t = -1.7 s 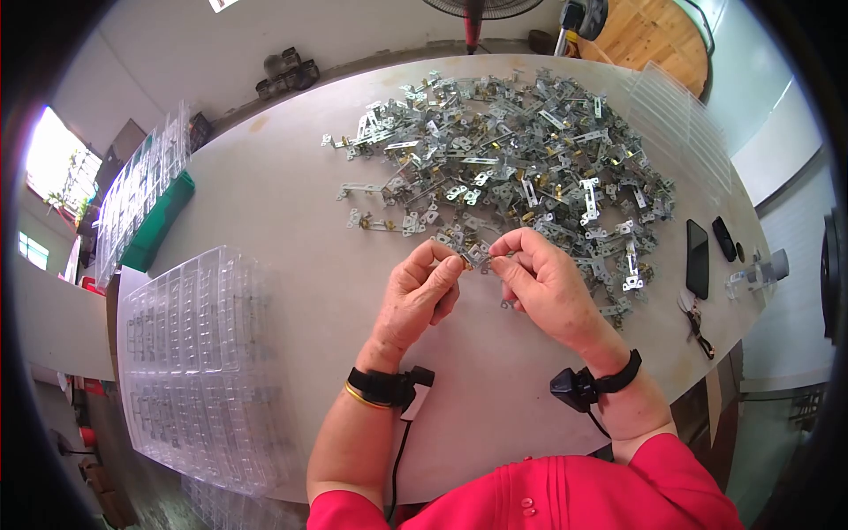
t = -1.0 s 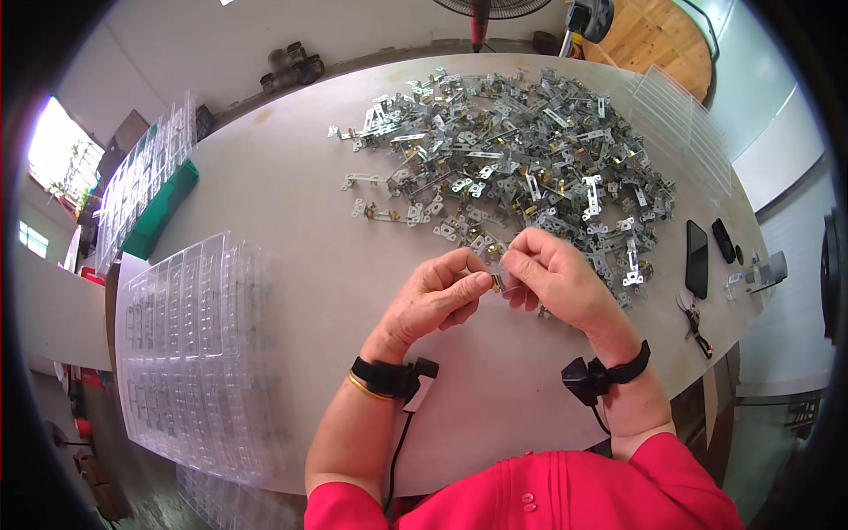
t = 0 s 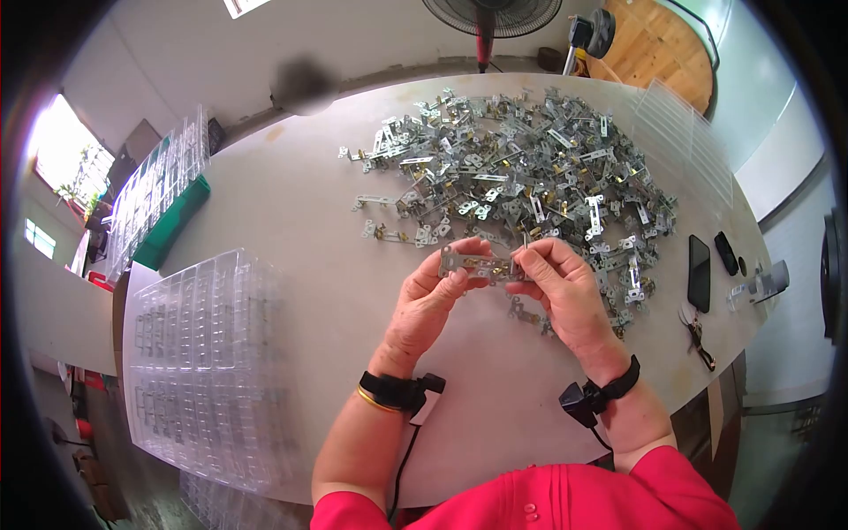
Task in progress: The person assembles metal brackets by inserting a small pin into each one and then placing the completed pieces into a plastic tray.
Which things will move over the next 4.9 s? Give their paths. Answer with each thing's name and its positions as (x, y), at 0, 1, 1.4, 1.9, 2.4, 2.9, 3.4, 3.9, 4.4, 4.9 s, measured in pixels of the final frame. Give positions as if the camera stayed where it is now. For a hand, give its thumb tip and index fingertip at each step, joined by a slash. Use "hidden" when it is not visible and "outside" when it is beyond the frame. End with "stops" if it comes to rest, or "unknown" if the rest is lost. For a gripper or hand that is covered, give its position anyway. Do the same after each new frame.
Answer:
metal bracket with brass fitting: (480, 266) (452, 285) (450, 286) (467, 291) (482, 303) (455, 293) (458, 294) (458, 296) (458, 296) (466, 296)
thin metal pin tool: (525, 245) (474, 262) (478, 263) (486, 272) (510, 242) (499, 261) (500, 265) stops
left hand: (458, 266)/(473, 239) (441, 255)/(467, 268) (445, 254)/(468, 266) (475, 274)/(481, 286) (486, 280)/(498, 292) (443, 255)/(473, 273) (453, 260)/(476, 274) (458, 264)/(478, 278) (457, 264)/(477, 277) (468, 270)/(485, 284)
right hand: (528, 252)/(520, 256) (487, 264)/(488, 264) (491, 268)/(494, 256) (494, 279)/(493, 278) (512, 256)/(515, 258) (506, 269)/(510, 266) (510, 269)/(513, 270) (513, 272)/(516, 273) (512, 274)/(516, 279) (510, 270)/(505, 271)

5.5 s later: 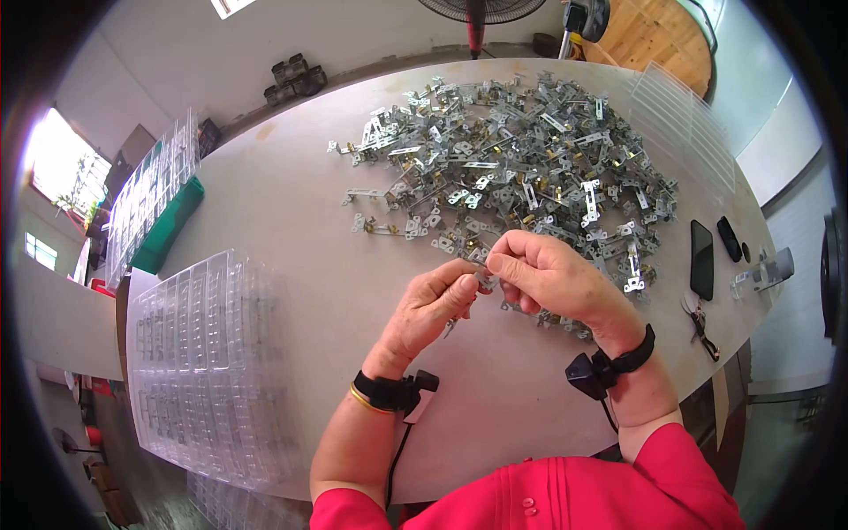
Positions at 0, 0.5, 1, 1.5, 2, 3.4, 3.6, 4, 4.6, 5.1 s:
metal bracket with brass fitting: (470, 291) (493, 275) (467, 272) (479, 252) (485, 277) (457, 262) (456, 257) (460, 248) (489, 278) (498, 272)
thin metal pin tool: (488, 252) (505, 254) hidden hidden hidden hidden hidden hidden hidden hidden
left hand: (474, 274)/(485, 286) (492, 284)/(495, 289) (482, 270)/(478, 272) (432, 247)/(461, 251) (447, 262)/(463, 249) (433, 250)/(428, 252) (431, 250)/(432, 252) (433, 252)/(441, 252) (484, 293)/(487, 268) (489, 289)/(489, 272)
right hand: (493, 258)/(491, 272) (509, 237)/(512, 248) (493, 262)/(496, 270) (513, 229)/(514, 242) (516, 241)/(519, 252) (480, 289)/(487, 282) (483, 283)/(492, 278) (492, 275)/(501, 272) (523, 285)/(534, 282) (523, 256)/(528, 255)

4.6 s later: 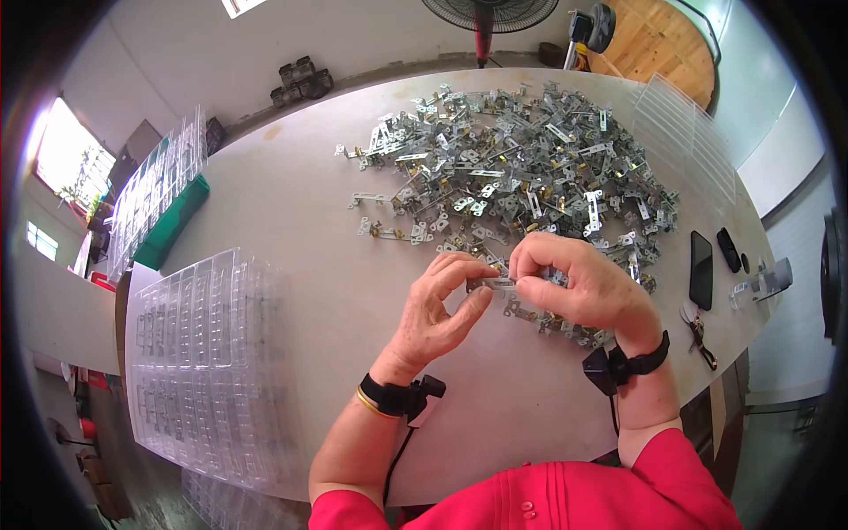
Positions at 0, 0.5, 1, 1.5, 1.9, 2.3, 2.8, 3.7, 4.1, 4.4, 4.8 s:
metal bracket with brass fitting: (494, 284) (502, 278) (469, 261) (479, 269) (449, 257) (430, 241) (390, 274) (402, 249) (281, 231) (137, 288) (141, 318)
thin metal pin tool: hidden hidden (502, 257) (485, 289) (470, 316) (449, 372) stops
left hand: (489, 298)/(492, 274) (493, 295)/(493, 278) (474, 270)/(470, 256) (480, 276)/(478, 265) (450, 257)/(442, 245) (435, 248)/(428, 240) (383, 284)/(375, 281) (392, 268)/(381, 271) (278, 251)/(272, 249) (138, 302)/(137, 306) (144, 328)/(142, 333)
right hand: (527, 291)/(538, 289) (528, 263)/(532, 262) (509, 263)/(513, 260) (505, 269)/(509, 266) (491, 308)/(491, 305) (463, 368)/(460, 366) (469, 372)/(463, 370) stops

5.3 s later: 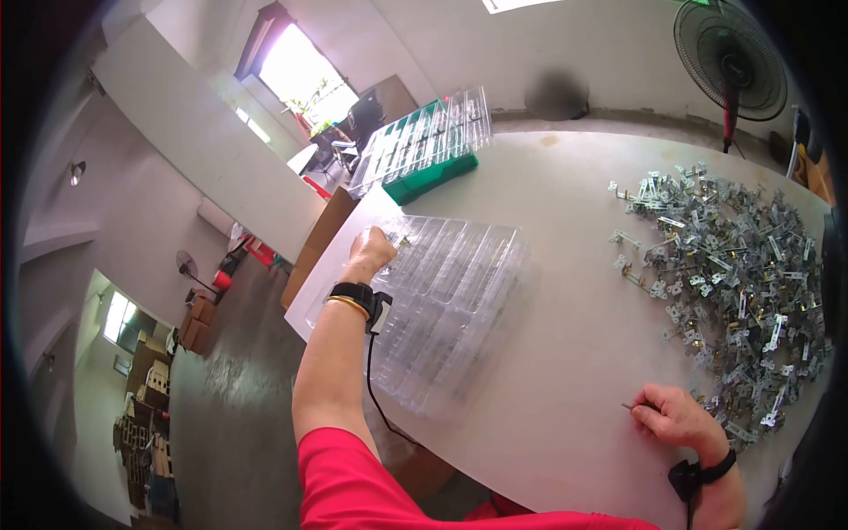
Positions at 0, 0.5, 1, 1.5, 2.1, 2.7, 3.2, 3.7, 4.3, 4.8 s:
metal bracket with brass fitting: hidden hidden hidden hidden (716, 344) (702, 341) (691, 334) (635, 343) (636, 341) (651, 328)
left hand: (387, 250)/(384, 251) (397, 253)/(391, 253) (422, 235)/(415, 235) (703, 299)/(693, 287) (714, 360)/(705, 349) (698, 352)/(681, 351) (678, 334)/(663, 342) (610, 350)/(599, 363) (630, 350)/(617, 342) (644, 333)/(637, 334)

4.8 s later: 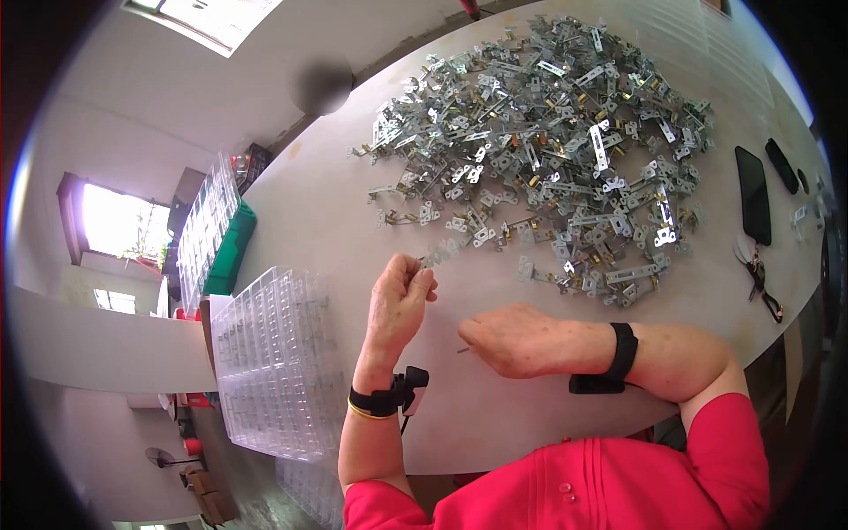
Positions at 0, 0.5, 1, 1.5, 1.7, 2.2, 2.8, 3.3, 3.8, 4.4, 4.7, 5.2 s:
metal bracket with brass fitting: (435, 258) (436, 275) (449, 273) (450, 275) (449, 276) (461, 276) (465, 282) (435, 284) (439, 284) (464, 282) (478, 291) (444, 296)
thin metal pin tool: (465, 350) (456, 336) (472, 243) (470, 255) (469, 256) (468, 264) (469, 230) (470, 257) (470, 258) (472, 261) (475, 267) (463, 272)
left hand: (428, 269)/(425, 273) (428, 257)/(438, 268) (436, 256)/(457, 272) (442, 261)/(459, 276) (443, 262)/(457, 278) (458, 272)/(463, 283) (464, 279)/(469, 290) (426, 263)/(444, 279) (429, 266)/(446, 282) (455, 278)/(460, 291) (467, 290)/(469, 302) (445, 275)/(461, 293)
right hand: (481, 347)/(483, 340) (475, 332)/(480, 327) (487, 247)/(493, 241) (485, 258)/(489, 253) (484, 260)/(488, 252) (476, 272)/(478, 259) (473, 244)/(481, 251) (480, 263)/(488, 263) (483, 264)/(491, 264) (488, 257)/(478, 262) (481, 270)/(485, 281) (472, 273)/(472, 266)

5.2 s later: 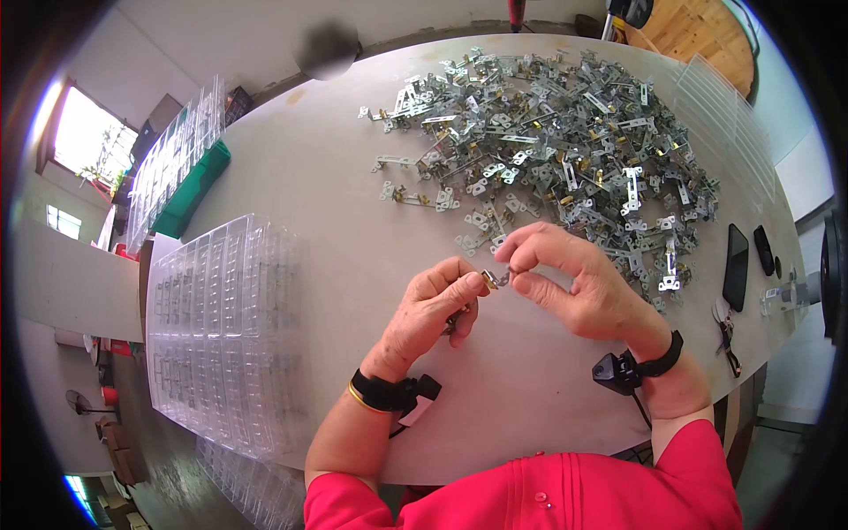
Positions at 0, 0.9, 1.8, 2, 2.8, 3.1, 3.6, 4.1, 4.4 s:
metal bracket with brass fitting: (474, 294) (456, 254) (464, 278) (465, 276) (481, 294) (461, 283) (457, 284) (475, 284) (486, 286)
thin metal pin tool: (511, 273) (513, 240) (491, 270) (492, 267) (496, 271) (514, 247) (497, 261) (500, 267) (501, 271)
left hand: (477, 271)/(481, 294) (443, 261)/(466, 237) (464, 263)/(479, 277) (466, 265)/(476, 275) (500, 295)/(492, 293) (466, 268)/(476, 281) (458, 262)/(472, 277) (476, 277)/(484, 288) (484, 285)/(486, 293)
right hand: (520, 276)/(523, 269) (518, 247)/(509, 250) (504, 279)/(504, 284) (504, 277)/(507, 281) (511, 282)/(512, 283) (521, 257)/(522, 258) (510, 269)/(513, 272) (516, 263)/(507, 267) (515, 268)/(499, 276)

